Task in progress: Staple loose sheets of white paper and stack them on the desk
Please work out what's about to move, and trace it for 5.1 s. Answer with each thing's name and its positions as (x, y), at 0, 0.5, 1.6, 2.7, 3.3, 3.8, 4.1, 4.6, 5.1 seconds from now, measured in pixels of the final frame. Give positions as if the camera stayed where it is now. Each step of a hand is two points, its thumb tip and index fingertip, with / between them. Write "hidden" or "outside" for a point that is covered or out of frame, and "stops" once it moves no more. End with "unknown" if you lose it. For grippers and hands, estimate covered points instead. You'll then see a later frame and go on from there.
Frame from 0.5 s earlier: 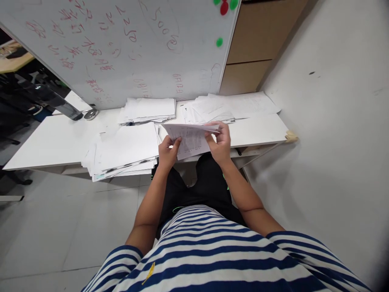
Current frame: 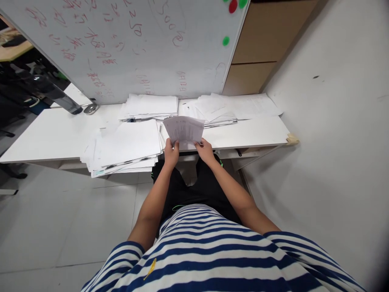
set of printed white paper sheets: (185, 132) (187, 130) (212, 155) (211, 152) (214, 151) (210, 148) (207, 144) stops
left hand: (178, 140)/(176, 141) (184, 144)/(182, 144) (188, 138)/(185, 131) (188, 139)/(186, 131) (189, 139)/(186, 132) (188, 135)/(187, 133) (195, 123)/(192, 128) (196, 126)/(191, 126) (196, 127)/(191, 124)
right hand: (195, 141)/(194, 142) (207, 146)/(206, 144) (226, 163)/(225, 159) (224, 157)/(222, 155) (228, 157)/(227, 154) (226, 143)/(223, 142) (220, 141)/(218, 140) (220, 132)/(220, 134) (220, 135)/(220, 131)

